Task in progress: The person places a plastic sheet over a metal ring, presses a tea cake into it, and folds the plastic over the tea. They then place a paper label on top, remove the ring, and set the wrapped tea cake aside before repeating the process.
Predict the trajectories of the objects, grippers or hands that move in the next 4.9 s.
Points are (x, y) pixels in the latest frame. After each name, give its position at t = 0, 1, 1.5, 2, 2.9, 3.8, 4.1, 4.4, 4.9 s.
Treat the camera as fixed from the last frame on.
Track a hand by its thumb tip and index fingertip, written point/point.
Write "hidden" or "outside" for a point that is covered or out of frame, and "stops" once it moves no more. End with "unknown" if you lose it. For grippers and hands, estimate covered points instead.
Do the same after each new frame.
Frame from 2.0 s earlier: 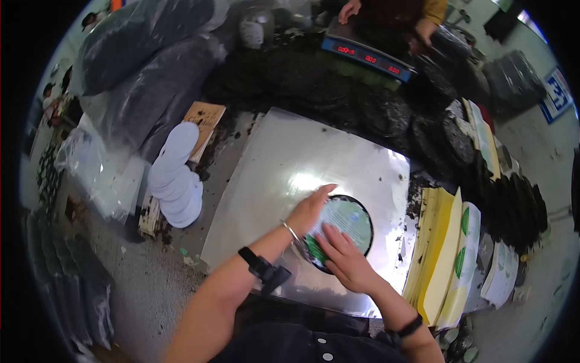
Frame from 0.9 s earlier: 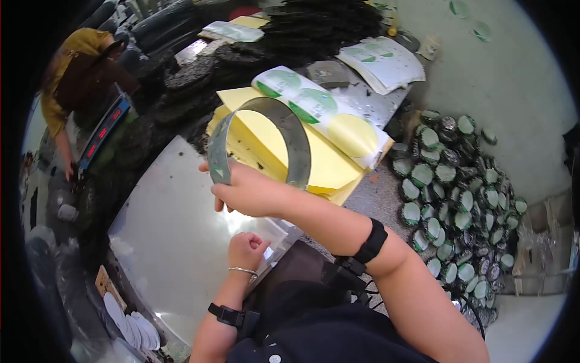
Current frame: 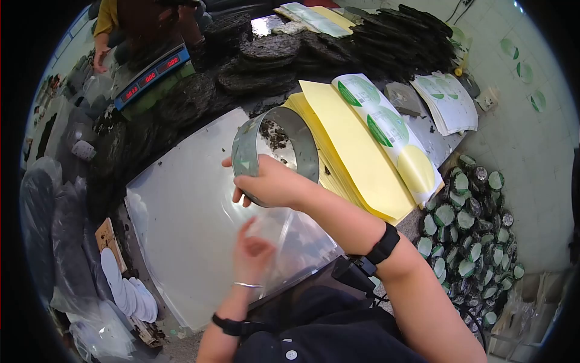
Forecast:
metal ring: (275, 156) (207, 211) stops
clear plastic sheet: (231, 222) (216, 221) (219, 217) (219, 217) (219, 217) (218, 216) (214, 213) stops
dark round tea cake: hidden (186, 83) (186, 83) (189, 78) (166, 180) (188, 205) (178, 192) (173, 193) hidden
dark round tea cake: hidden hidden hidden hidden (204, 83) (204, 83) (204, 83) (195, 77) (192, 210)
left hand: (269, 243)/(265, 233) (211, 276)/(209, 262) (117, 274)/(110, 271) (118, 270)/(117, 271) (192, 236)/(185, 231) (206, 235)/(184, 188) (186, 197)/(177, 170) (149, 187)/(167, 171) (171, 218)/(160, 192)
right hand: (237, 182)/(226, 168) (262, 275)/(249, 262) (219, 168)/(223, 168) (200, 103)/(191, 79) (215, 199)/(181, 193) (204, 217)/(188, 186) (205, 155)/(197, 149) (211, 79)/(193, 75) (233, 233)/(208, 232)

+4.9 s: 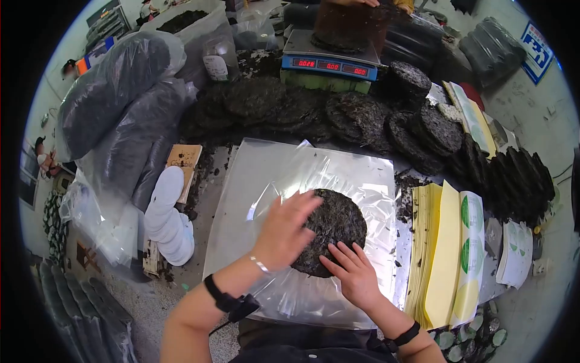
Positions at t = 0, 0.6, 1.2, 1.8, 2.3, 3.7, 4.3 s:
left hand: (316, 233)/(317, 200) (334, 250)/(342, 221) (344, 256)/(347, 222) (311, 321)/(297, 293) (337, 245)/(327, 237) (322, 246)/(328, 215) (345, 248)/(341, 218)
right hand: (342, 272)/(324, 258) (336, 250)/(339, 242) (361, 302)/(369, 296) (343, 275)/(386, 231) (332, 227)/(335, 208) (326, 241)/(331, 212) (342, 218)/(345, 208)

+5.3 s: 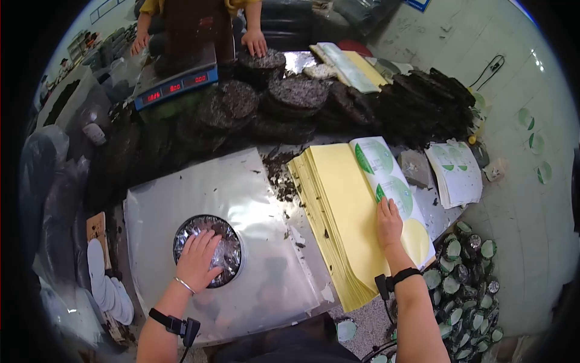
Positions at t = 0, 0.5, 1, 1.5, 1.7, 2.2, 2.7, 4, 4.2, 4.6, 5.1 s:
metal ring: (208, 250) (208, 250) (208, 250) (208, 250) (208, 250) (243, 285) (299, 271) (328, 241) (320, 240) (307, 226) (270, 208)
clear plastic sheet: (208, 250) (209, 250) (205, 251) (205, 251) (205, 251) (203, 259) (172, 247) hidden hidden hidden hidden
dark round tea cake: (208, 250) (208, 250) (208, 250) (208, 250) (208, 250) (206, 258) (174, 246) hidden hidden hidden hidden
round green paper label: (394, 197) (315, 223) (203, 251) (196, 252) (193, 253) (195, 263) (165, 251) hidden hidden hidden hidden
left hand: (221, 270)/(218, 237) (220, 268)/(212, 233) (197, 245)/(212, 233) (201, 306)/(188, 273) (172, 272)/(173, 261) (180, 272)/(190, 240) (163, 259)/(156, 247) outside (352, 360)/(345, 355) (303, 336)/(286, 323) (267, 302)/(286, 286)
right hand: (381, 214)/(380, 204) (454, 208)/(443, 200) (215, 274)/(210, 244) (186, 262)/(175, 238) (182, 269)/(170, 245) (208, 288)/(190, 266) (254, 264)/(236, 274) (326, 194)/(326, 193) (314, 193)/(313, 192) (289, 184)/(284, 184) (249, 172)/(241, 173)

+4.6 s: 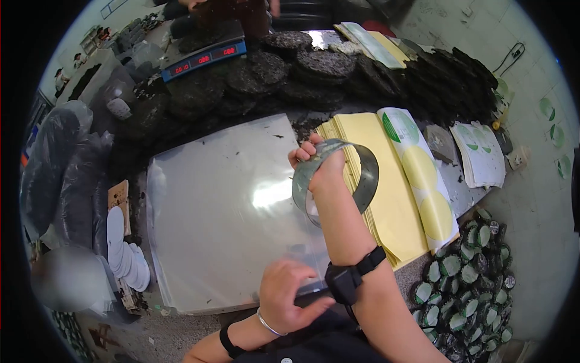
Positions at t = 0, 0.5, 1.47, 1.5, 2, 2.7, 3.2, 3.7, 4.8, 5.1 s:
metal ring: (335, 181) (297, 166) (304, 167) (302, 167) (301, 169) (264, 156) (381, 202) (389, 227) (322, 180) (198, 203)
clear plastic sheet: (231, 213) (231, 213) (231, 213) (231, 213) (231, 213) (231, 213) (231, 213) (236, 212) (257, 223) (229, 213)
left hand: (328, 291)/(311, 273) (292, 249)/(313, 238) (260, 226)/(264, 220) (260, 227)/(262, 220) (267, 229)/(264, 206) (292, 240)/(285, 232) (290, 286)/(292, 255) (316, 275)/(308, 271) (246, 223)/(247, 231) (249, 223)/(241, 220)
right hand: (319, 137)/(314, 136) (279, 130)/(271, 130) (291, 137)/(278, 137) (289, 136)/(277, 137) (290, 137)/(277, 139) (259, 196)/(260, 183) (348, 225)/(350, 220) (363, 241)/(359, 231) (297, 223)/(299, 221) (222, 267)/(214, 249)

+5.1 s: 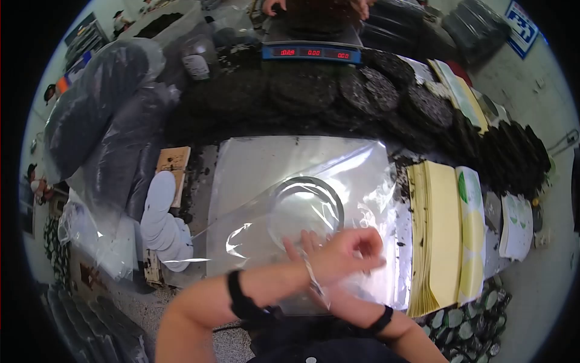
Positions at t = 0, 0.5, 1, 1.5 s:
left hand: (378, 264)/(368, 258) (299, 233)/(285, 204) (172, 191)/(164, 184) (179, 196)/(171, 193)
right hand: (293, 279)/(289, 260) (333, 223)/(339, 201) (332, 126)/(336, 100) (307, 111)/(296, 88)

